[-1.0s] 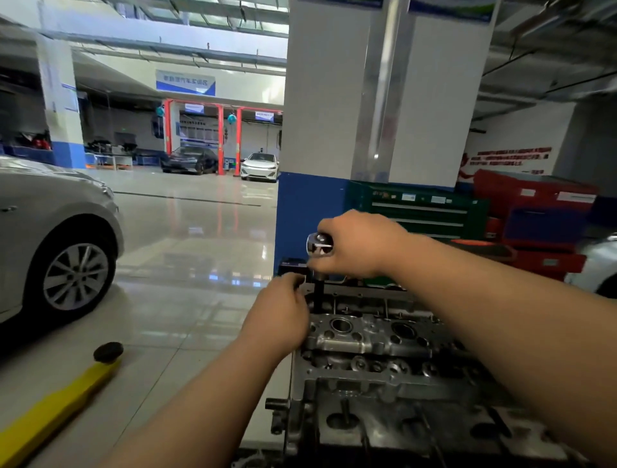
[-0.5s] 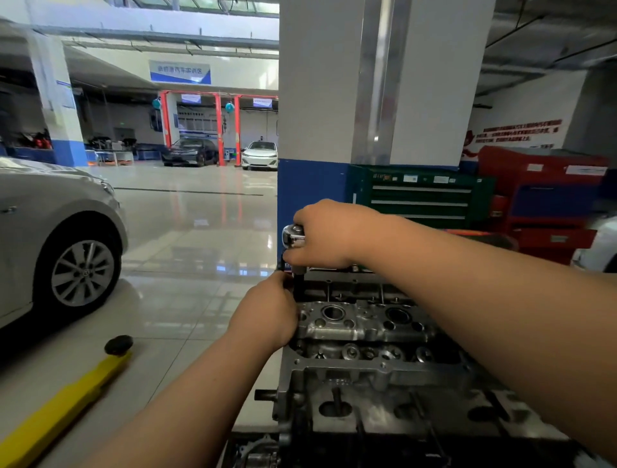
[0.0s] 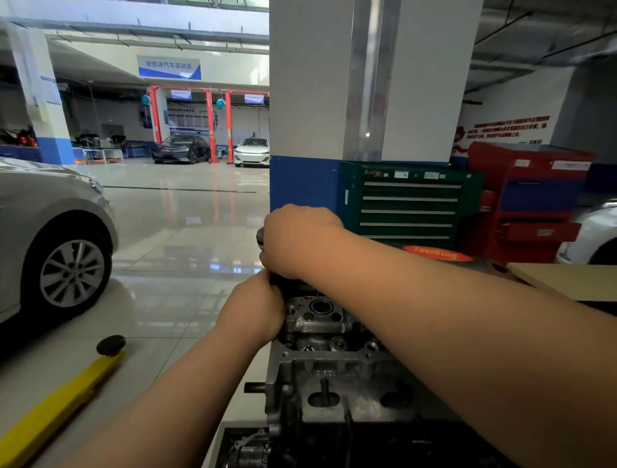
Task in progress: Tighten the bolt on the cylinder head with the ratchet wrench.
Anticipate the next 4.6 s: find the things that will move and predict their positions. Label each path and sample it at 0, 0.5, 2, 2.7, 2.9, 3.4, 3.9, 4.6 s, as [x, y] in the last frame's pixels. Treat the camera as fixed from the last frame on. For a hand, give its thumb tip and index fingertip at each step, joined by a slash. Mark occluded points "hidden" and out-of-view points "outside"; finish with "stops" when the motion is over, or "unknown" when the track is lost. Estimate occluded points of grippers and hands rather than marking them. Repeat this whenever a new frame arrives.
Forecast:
ratchet wrench with black and red handle: [400, 251] [398, 235] [337, 255] [415, 265] [413, 261] outside hidden outside
long socket bit: [285, 280] [282, 280] [295, 295] [417, 297] [471, 298] outside outside hidden
left hand: [268, 281]/[277, 289] [266, 282]/[279, 274] [265, 287]/[273, 282] [267, 253]/[292, 278] [254, 242]/[307, 270] outside outside outside
right hand: [276, 243]/[277, 238] [275, 244]/[292, 239] [280, 276]/[314, 264] [266, 266]/[305, 268] [261, 275]/[306, 267] outside outside outside

